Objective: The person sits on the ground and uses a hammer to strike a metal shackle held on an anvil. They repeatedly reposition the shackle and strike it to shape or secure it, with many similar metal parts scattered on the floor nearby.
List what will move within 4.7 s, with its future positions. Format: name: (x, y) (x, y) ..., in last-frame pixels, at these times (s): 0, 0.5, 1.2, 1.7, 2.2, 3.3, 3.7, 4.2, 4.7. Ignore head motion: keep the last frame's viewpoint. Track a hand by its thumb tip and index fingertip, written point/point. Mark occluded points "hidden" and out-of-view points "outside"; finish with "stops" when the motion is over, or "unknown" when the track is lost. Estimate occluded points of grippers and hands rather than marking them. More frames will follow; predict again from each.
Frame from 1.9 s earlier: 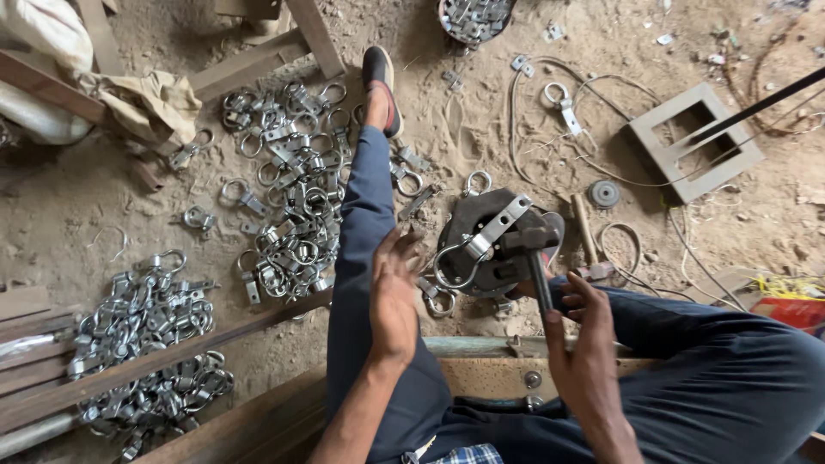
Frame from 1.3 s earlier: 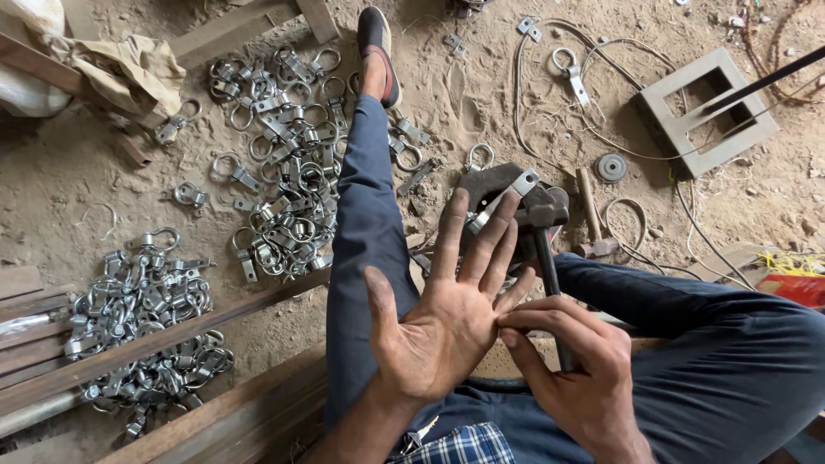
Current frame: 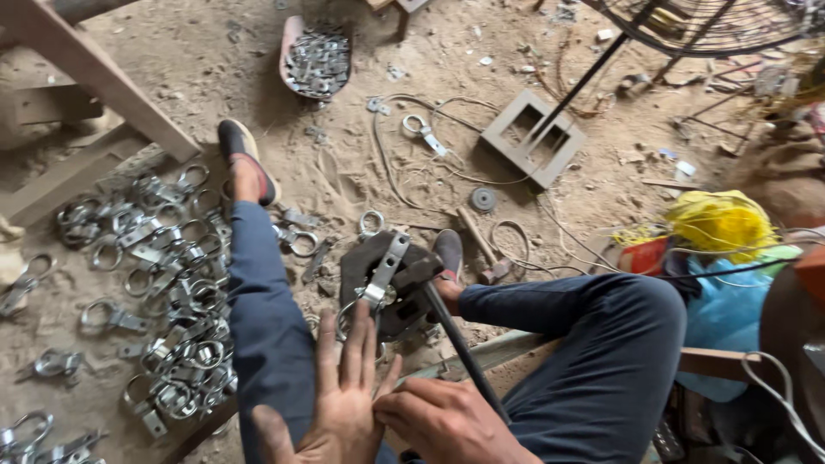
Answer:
left hand: (249, 406)/(331, 312) (260, 404)/(344, 314) (244, 394)/(317, 306) (241, 397)/(310, 309) (269, 395)/(341, 317) (267, 396)/(373, 321) (266, 390)/(371, 317) (268, 369)/(365, 304) (233, 378)/(334, 294)
right hand: (390, 427)/(383, 409) (393, 429)/(388, 409) (390, 426)/(380, 397) (389, 430)/(376, 406) (397, 432)/(394, 416) (410, 439)/(413, 424) (409, 430)/(412, 418) (417, 417)/(413, 400) (430, 395)/(427, 392)

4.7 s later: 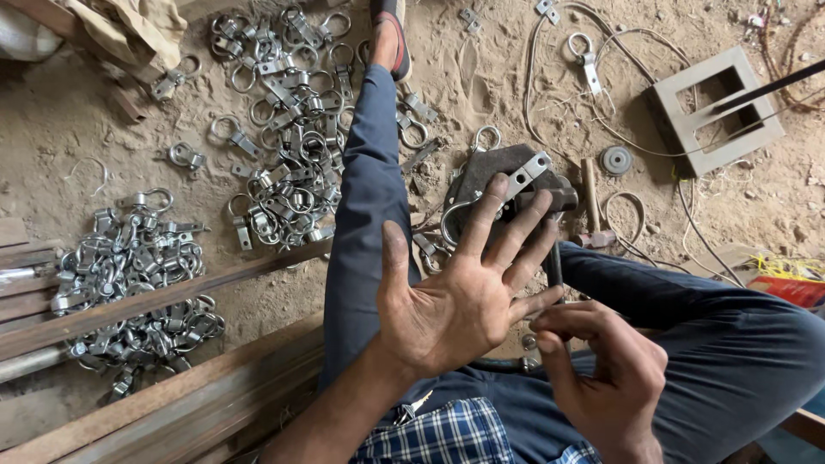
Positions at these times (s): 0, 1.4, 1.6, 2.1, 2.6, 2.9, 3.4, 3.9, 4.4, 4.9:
left hand: (381, 222)/(500, 180) (405, 247)/(519, 217) (406, 243)/(513, 210) (364, 225)/(458, 174) (364, 230)/(456, 178) (367, 236)/(459, 186) (389, 259)/(497, 210) (383, 249)/(498, 215) (385, 242)/(496, 216) (391, 231)/(501, 203)
right hand: (551, 323)/(551, 319) (497, 350)/(509, 331) (516, 337)/(526, 324) (485, 360)/(497, 301) (485, 354)/(488, 293) (498, 341)/(492, 303) (498, 344)/(496, 323) (498, 355)/(497, 332) (497, 345)/(497, 326) (510, 318)/(509, 310)

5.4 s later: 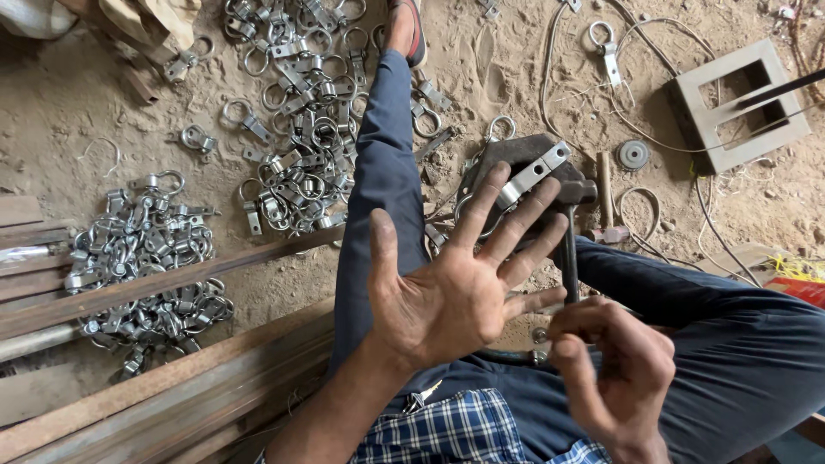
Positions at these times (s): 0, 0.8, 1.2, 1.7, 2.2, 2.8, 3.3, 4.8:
left hand: (369, 208)/(500, 167) (374, 224)/(503, 200) (386, 228)/(511, 213) (362, 222)/(475, 190) (370, 232)/(478, 190) (392, 244)/(495, 205) (382, 231)/(499, 211) (386, 217)/(507, 184)
right hand: (564, 330)/(561, 327) (497, 358)/(496, 334) (493, 351)/(501, 335) (493, 343)/(489, 311) (491, 340)/(494, 314) (491, 340)/(499, 317) (509, 352)/(506, 325) (521, 321)/(532, 305)

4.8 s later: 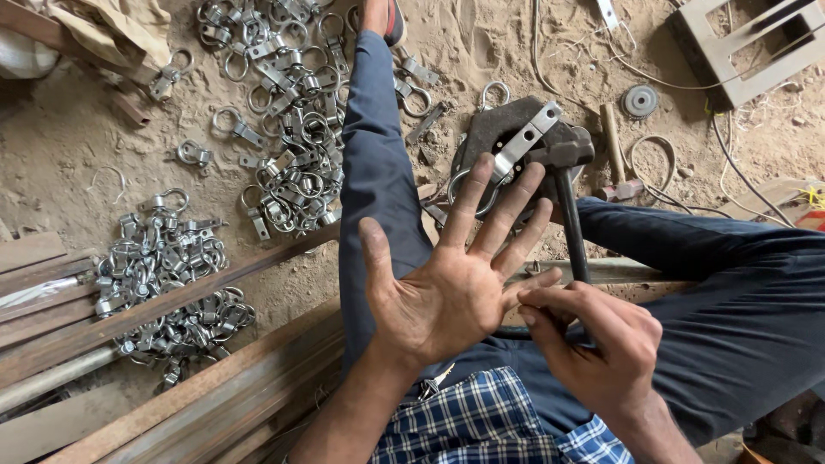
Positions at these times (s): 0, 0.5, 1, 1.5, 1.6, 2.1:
left hand: (359, 217)/(484, 162) (370, 221)/(496, 172) (375, 221)/(494, 174) (345, 215)/(466, 159) stops
right hand: (523, 304)/(533, 287) (504, 321)/(513, 302) (506, 309)/(521, 297) (509, 327)/(511, 288) (501, 333)/(498, 290) (510, 330)/(495, 305)

